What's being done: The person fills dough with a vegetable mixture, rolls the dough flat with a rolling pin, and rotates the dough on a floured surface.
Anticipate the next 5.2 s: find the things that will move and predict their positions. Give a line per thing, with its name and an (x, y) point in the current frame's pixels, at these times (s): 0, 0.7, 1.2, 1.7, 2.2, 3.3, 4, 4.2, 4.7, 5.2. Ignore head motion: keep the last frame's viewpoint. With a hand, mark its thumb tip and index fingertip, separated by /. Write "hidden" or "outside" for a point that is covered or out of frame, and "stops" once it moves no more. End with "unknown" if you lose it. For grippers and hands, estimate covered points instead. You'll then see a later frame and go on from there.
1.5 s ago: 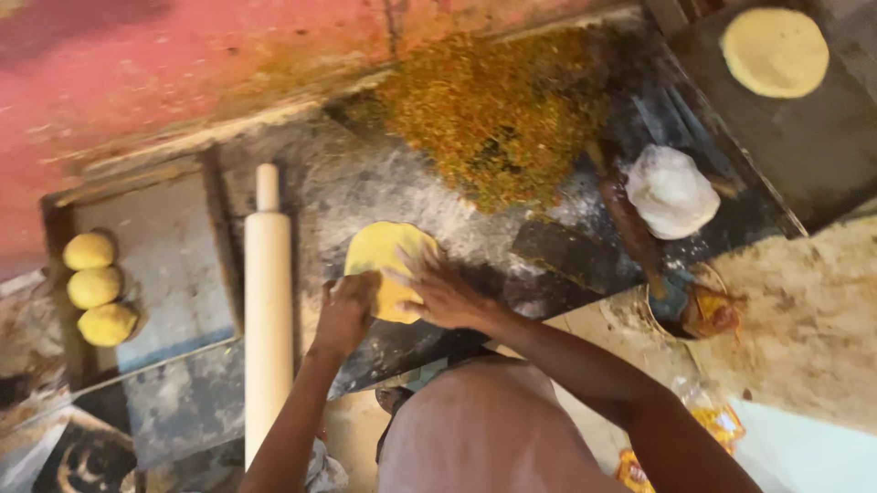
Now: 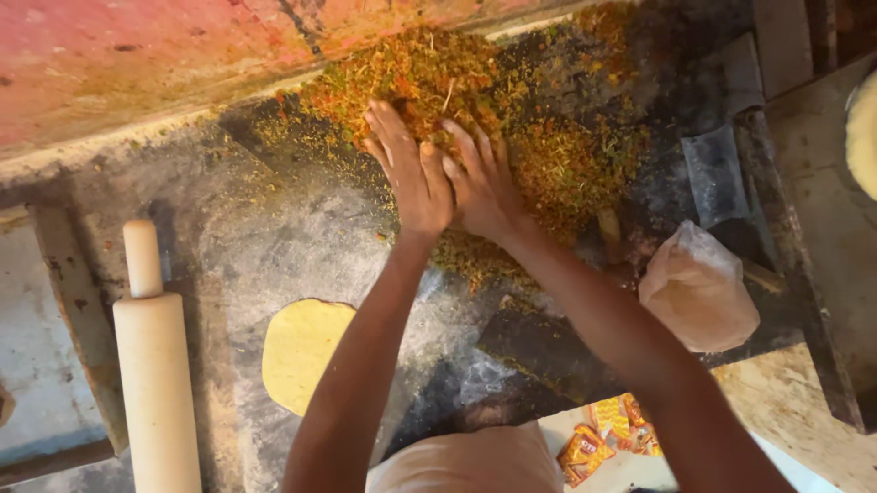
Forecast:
yellow dough round: (312, 356) (312, 356) (312, 356) (310, 388) (320, 390) (304, 411) (303, 451) (303, 451) (321, 403) (325, 404)
handful of chopped vegetable filling: hidden (503, 210) (272, 434) (241, 458) (282, 449) (288, 449) (304, 469) (304, 469) (304, 469) (300, 460)
left hand: (426, 149)/(386, 106) (222, 402)/(203, 354) (225, 376)/(271, 319) (249, 360)/(298, 329) (278, 359)/(301, 323) (296, 355)/(316, 327) (461, 222)/(471, 133) (457, 171)/(462, 103) (302, 310)/(292, 300) (311, 316)/(314, 311)
right hand: (434, 199)/(438, 145) (543, 131)/(516, 137) (304, 371)/(315, 332) (285, 427)/(282, 366) (343, 348)/(339, 321) (349, 347)/(350, 325) (538, 223)/(530, 151) (485, 243)/(561, 146) (366, 421)/(379, 420) (388, 376)/(391, 364)

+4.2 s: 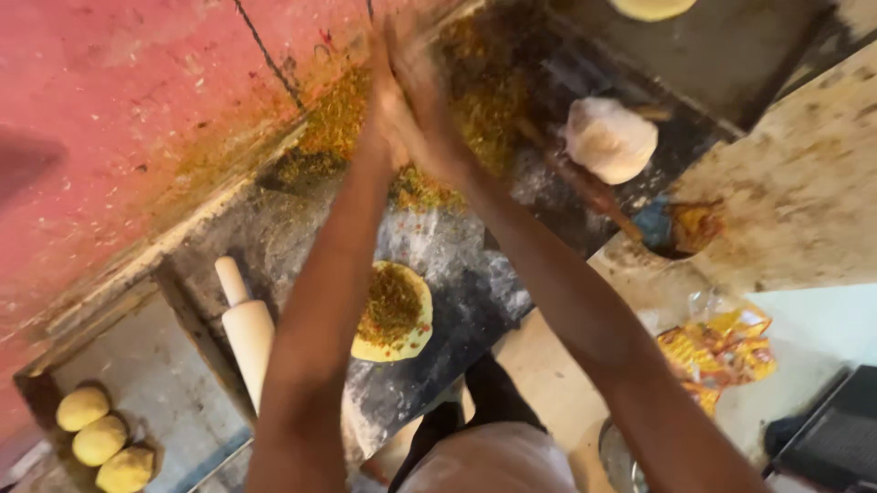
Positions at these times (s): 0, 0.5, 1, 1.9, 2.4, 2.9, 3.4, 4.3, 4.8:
yellow dough round: (386, 312) (392, 312) (396, 319) (378, 290) (374, 280) (371, 270) (373, 280) (374, 293) (369, 295)
handful of chopped vegetable filling: (388, 305) (388, 305) (390, 326) (359, 264) (348, 248) (343, 238) (358, 286) (360, 306) (359, 334)
left hand: (396, 65)/(388, 56) (354, 295)/(344, 291) (362, 293)/(363, 292) (384, 300)/(377, 291) (386, 288)/(377, 282) (378, 285)/(372, 277) (374, 283)/(359, 277) (372, 289)/(366, 281) (371, 274)/(364, 269)
right hand: (422, 73)/(437, 19) (436, 339)/(446, 333) (440, 308)/(438, 302) (396, 295)/(393, 287) (402, 268)/(383, 269) (360, 212)/(358, 215) (374, 261)/(365, 270) (396, 261)/(372, 265) (391, 263)/(372, 255)

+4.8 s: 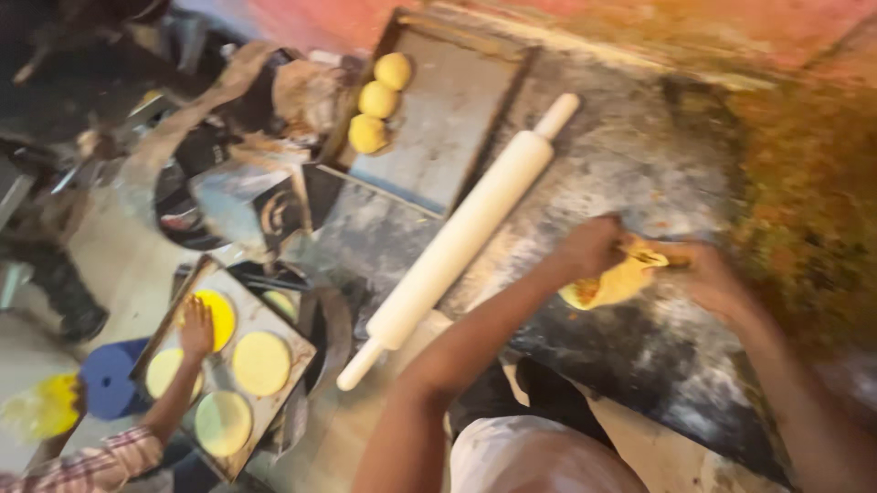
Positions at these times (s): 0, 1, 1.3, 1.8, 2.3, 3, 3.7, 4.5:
yellow dough round: (617, 274) (618, 281) (620, 292) (608, 290) (618, 296) stops
handful of chopped vegetable filling: (586, 289) (592, 302) (601, 303) (606, 306) (634, 300) (635, 298) (635, 297) (636, 305)
left hand: (619, 255)/(620, 247) (632, 264)/(647, 252) (644, 268)/(642, 245) (603, 265)/(633, 250) (604, 305)/(610, 268) (606, 306)/(626, 269) (610, 305)/(628, 266) (609, 305)/(638, 276)
right hand: (645, 274)/(641, 249) (641, 278)/(643, 265) (633, 274)/(644, 260) (619, 271)/(608, 259) (651, 288)/(651, 283) (623, 301)/(644, 291) (644, 294)/(640, 280) (648, 303)/(650, 289)

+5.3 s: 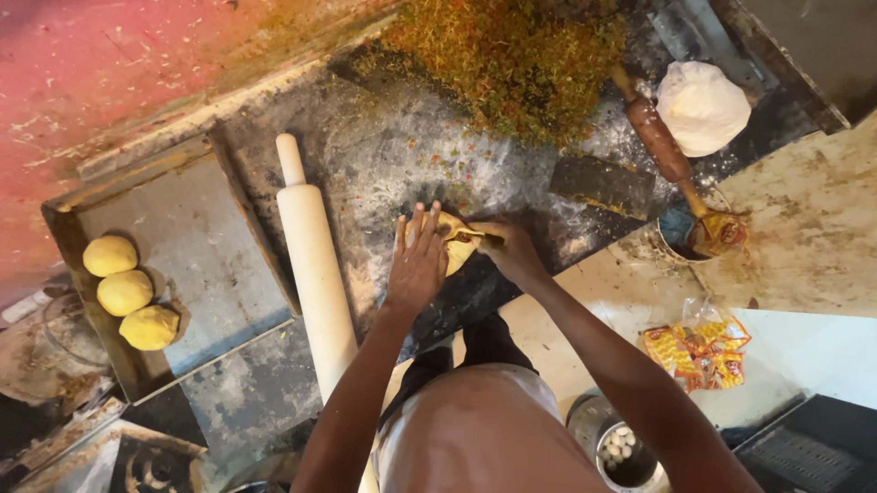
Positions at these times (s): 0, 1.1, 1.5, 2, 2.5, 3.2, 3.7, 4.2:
yellow dough round: (441, 244) (433, 247) (436, 238) (438, 242) (435, 253) (434, 247) (434, 244) (379, 234)
left hand: (445, 251)/(444, 231) (436, 249)/(444, 230) (428, 252)/(436, 220) (423, 244)/(412, 210) (425, 260)/(426, 226) (430, 272)/(444, 245) (436, 268)/(443, 247) (333, 242)/(360, 220)
right hand: (479, 242)/(474, 225) (448, 250)/(445, 240) (443, 245)/(444, 229) (438, 243)/(443, 226) (455, 267)/(435, 249) (467, 268)/(466, 248) (481, 231)/(473, 224) (447, 270)/(428, 241)

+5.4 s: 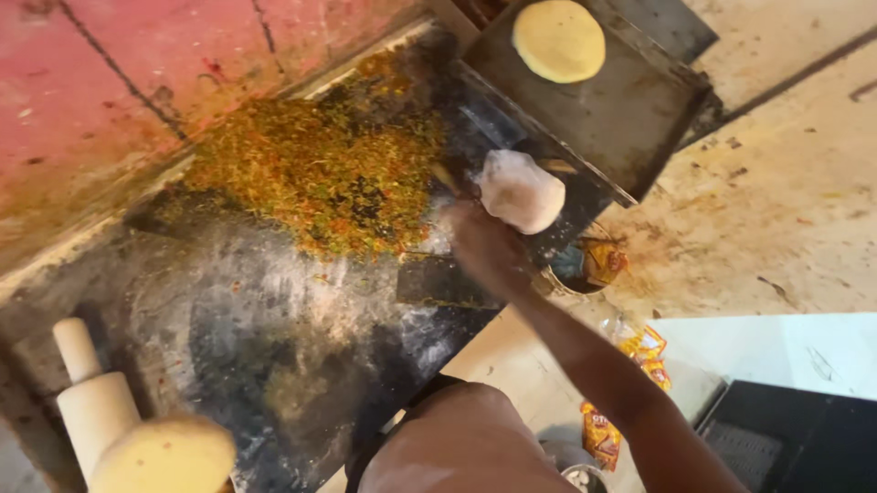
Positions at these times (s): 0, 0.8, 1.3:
yellow dough round: (164, 463) (177, 435) outside
left hand: (141, 414)/(156, 368) (141, 466)/(154, 416) outside
right hand: (451, 235)/(442, 219) (538, 179)/(540, 168) (537, 187)/(543, 175)

